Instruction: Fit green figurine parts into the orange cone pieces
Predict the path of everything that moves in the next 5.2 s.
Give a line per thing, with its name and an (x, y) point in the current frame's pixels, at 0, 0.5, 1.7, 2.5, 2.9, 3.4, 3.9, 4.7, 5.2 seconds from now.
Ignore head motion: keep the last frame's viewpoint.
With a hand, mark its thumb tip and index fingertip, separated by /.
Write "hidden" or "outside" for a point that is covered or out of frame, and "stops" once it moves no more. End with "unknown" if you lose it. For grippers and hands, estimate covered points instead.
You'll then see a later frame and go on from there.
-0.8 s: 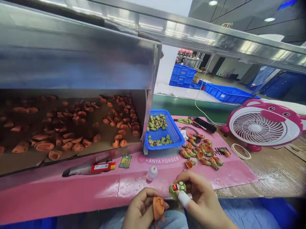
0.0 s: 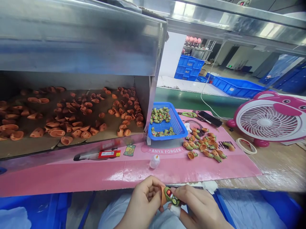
orange cone piece: (163, 196) (165, 192) (174, 196) (174, 191) (166, 190) (167, 187) (166, 189) (169, 192) (168, 192)
green figurine part: (172, 197) (173, 195) (184, 198) (182, 190) (176, 193) (177, 193) (176, 197) (178, 203) (177, 200)
left hand: (164, 192)/(165, 190) (168, 186)/(167, 189) (177, 191)/(175, 193) (165, 204)/(174, 192) (165, 184)/(168, 191) (172, 197)/(168, 178) (172, 199)/(168, 181) stops
right hand: (177, 202)/(171, 195) (180, 200)/(173, 193) (192, 205)/(184, 196) (180, 196)/(180, 190) (181, 201)/(176, 188) (185, 199)/(177, 193) (184, 206)/(176, 199) (180, 212)/(184, 212) (180, 203)/(184, 209)

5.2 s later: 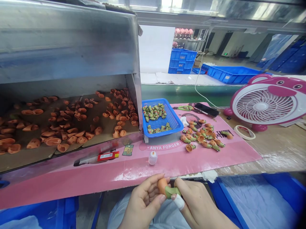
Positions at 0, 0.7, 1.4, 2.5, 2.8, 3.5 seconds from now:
left hand: (166, 194)/(164, 177) (169, 197)/(166, 179) (168, 196)/(165, 179) (162, 185)/(163, 182) (163, 189)/(162, 182) (165, 192)/(165, 185)
right hand: (175, 195)/(180, 200) (176, 196)/(179, 201) (177, 195)/(178, 199) (180, 196)/(170, 182) (181, 196)/(172, 184) (183, 200)/(171, 190)

